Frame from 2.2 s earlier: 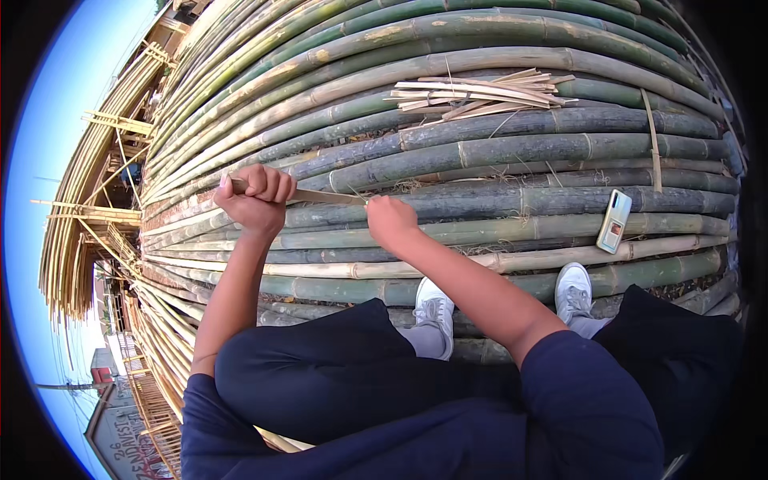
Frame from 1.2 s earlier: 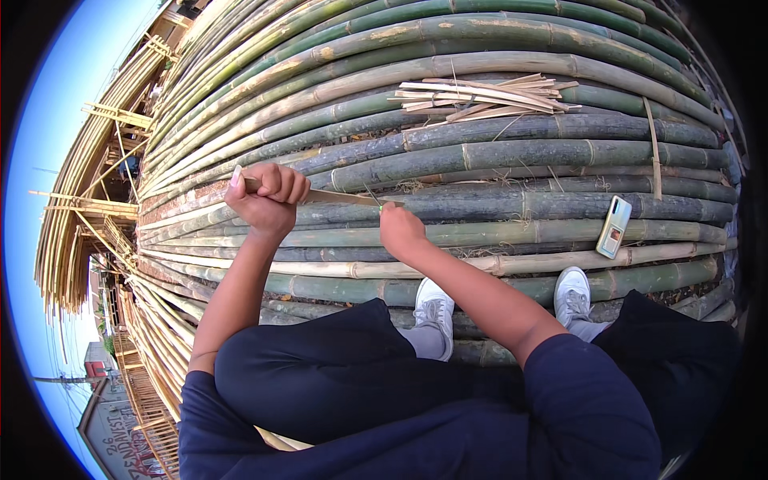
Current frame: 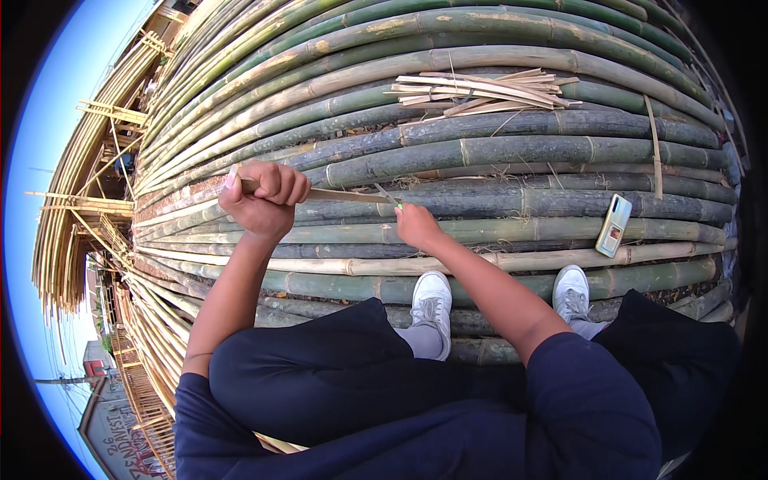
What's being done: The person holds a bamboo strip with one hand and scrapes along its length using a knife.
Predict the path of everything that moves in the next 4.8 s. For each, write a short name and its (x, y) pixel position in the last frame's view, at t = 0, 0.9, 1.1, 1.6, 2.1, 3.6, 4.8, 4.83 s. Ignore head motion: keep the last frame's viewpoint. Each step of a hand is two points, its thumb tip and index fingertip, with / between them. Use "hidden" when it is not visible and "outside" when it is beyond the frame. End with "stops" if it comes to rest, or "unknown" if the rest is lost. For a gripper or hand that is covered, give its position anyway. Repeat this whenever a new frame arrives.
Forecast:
small knife with green handle: (396, 203) (395, 201) (372, 201) (406, 203) (382, 204) (401, 204) (412, 210) (419, 214)
right hand: (399, 208)/(406, 216) (397, 207)/(403, 214) (378, 208)/(385, 212) (406, 213)/(412, 218) (385, 210)/(392, 216) (405, 212)/(412, 214) (421, 219)/(427, 220) (421, 219)/(427, 220)

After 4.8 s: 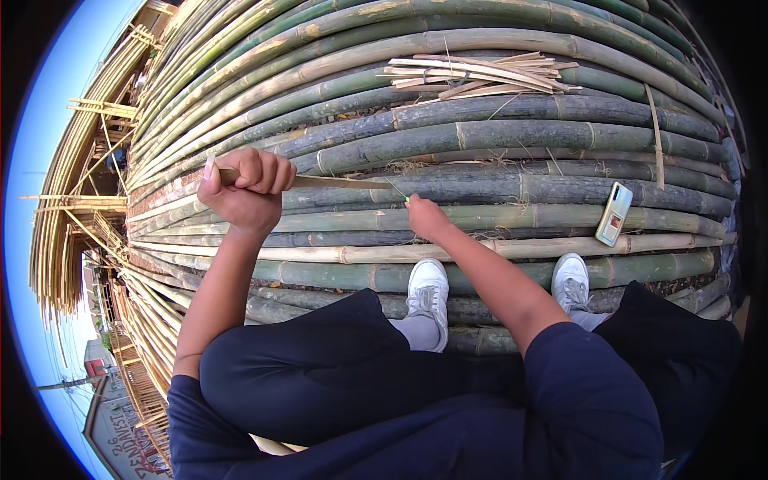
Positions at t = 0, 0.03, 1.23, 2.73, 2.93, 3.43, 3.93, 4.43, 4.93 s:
flat bamboo strip: (307, 181) (307, 181) (292, 179) (298, 184) (302, 180) (301, 180) (303, 178) (304, 177) (292, 176)
small knife with green handle: (406, 198) (413, 201) (370, 200) (371, 181) (358, 183) (373, 188) (390, 195) (396, 198) (371, 184)
left hand: (207, 168)/(241, 186) (206, 168)/(241, 186) (195, 163)/(229, 181) (198, 162)/(240, 184) (203, 157)/(243, 181) (204, 155)/(243, 179) (205, 151)/(245, 176) (200, 153)/(240, 177) (194, 152)/(231, 174)
right hand: (414, 206)/(421, 208) (414, 207)/(421, 208) (373, 205)/(385, 216) (374, 188)/(382, 199) (361, 192)/(369, 201) (374, 198)/(382, 206) (389, 200)/(395, 208) (390, 200)/(395, 208) (373, 189)/(381, 196)

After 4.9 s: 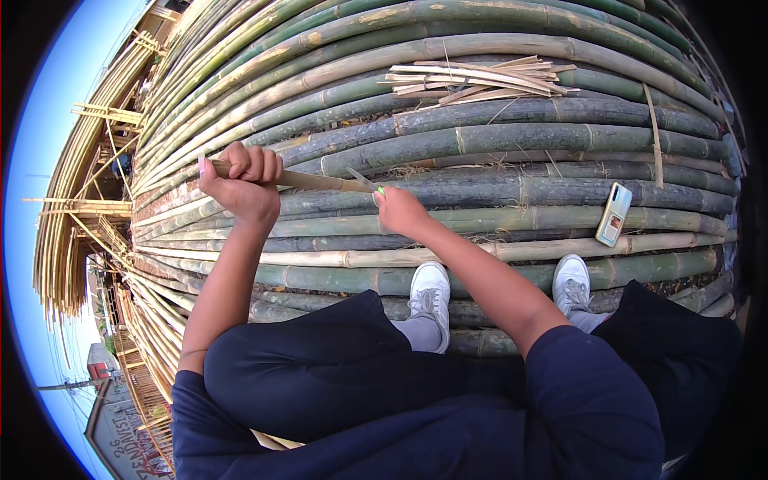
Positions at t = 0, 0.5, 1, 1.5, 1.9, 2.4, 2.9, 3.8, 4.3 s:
small knife with green handle: (376, 188) (378, 197) (400, 204) (389, 207) (380, 206) (343, 184) (360, 179) (371, 188) (399, 201)
left hand: (204, 156)/(239, 178) (207, 166)/(246, 187) (207, 160)/(247, 182) (205, 164)/(244, 187) (210, 168)/(249, 191) (206, 164)/(243, 186) unknown
right hand: (377, 193)/(385, 200) (386, 205)/(392, 209) (399, 209)/(404, 214) (391, 213)/(398, 217) (387, 211)/(395, 222) (356, 184)/(368, 196) (366, 190)/(378, 202) (376, 195)/(384, 206) (397, 203)/(405, 216)

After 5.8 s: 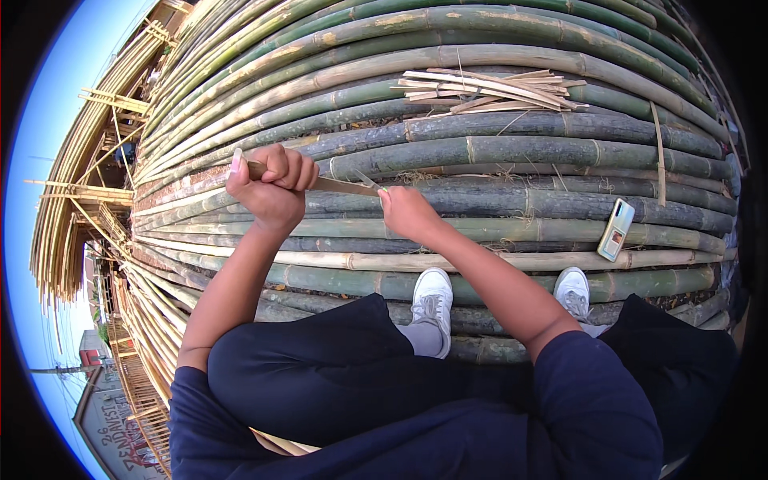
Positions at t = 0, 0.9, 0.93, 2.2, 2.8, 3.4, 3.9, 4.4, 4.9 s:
small knife with green handle: (378, 188) (395, 189) (396, 189) (386, 185) (373, 186) (388, 189) (401, 191) (376, 183) (374, 188)
right hand: (383, 194)/(392, 204) (397, 193)/(407, 206) (399, 194)/(409, 206) (391, 190)/(400, 204) (383, 191)/(393, 204) (392, 192)/(399, 207) (402, 196)/(410, 208) (381, 192)/(392, 202) (382, 194)/(391, 205)

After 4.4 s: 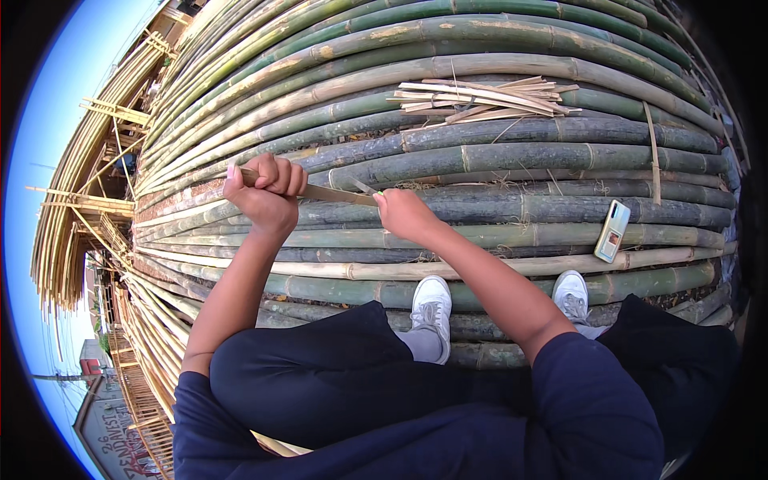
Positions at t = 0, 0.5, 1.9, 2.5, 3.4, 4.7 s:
small knife with green handle: (374, 193) (373, 198) hidden (399, 205) (369, 198) (384, 197)
left hand: (229, 160)/(262, 184) (238, 165)/(272, 190) (234, 168)/(266, 191) (240, 165)/(269, 191) (232, 156)/(264, 181) (244, 152)/(279, 182)
right hand: (379, 201)/(391, 212) (381, 204)/(390, 215) (423, 234)/(426, 237) (402, 209)/(409, 216) (371, 204)/(377, 211) (391, 207)/(398, 216)

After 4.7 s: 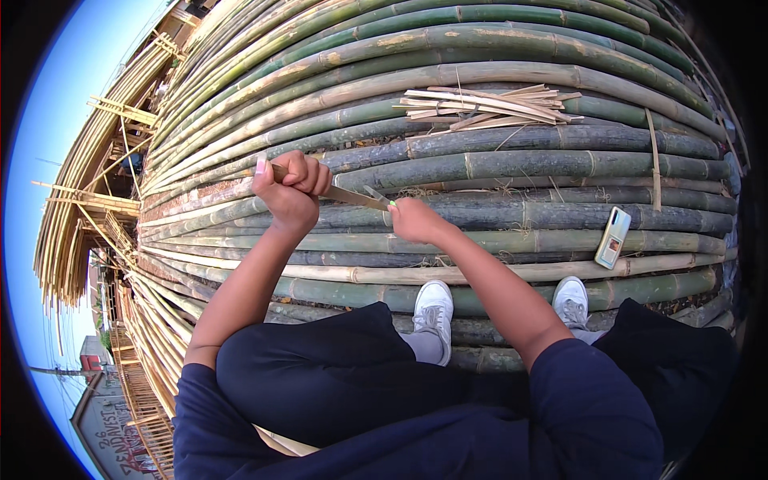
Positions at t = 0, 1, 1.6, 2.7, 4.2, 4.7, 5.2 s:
small knife with green handle: (388, 203) (382, 202) (385, 209) (399, 206) (399, 206) (395, 211) (414, 217)
left hand: (254, 157)/(287, 186) (244, 162)/(277, 190) (246, 171)/(275, 195) unknown
right hand: (394, 213)/(401, 222) (385, 207)/(394, 212) (388, 215)/(395, 224) (401, 213)/(409, 219) (405, 212)/(414, 221) (396, 217)/(402, 225) (417, 216)/(424, 226)

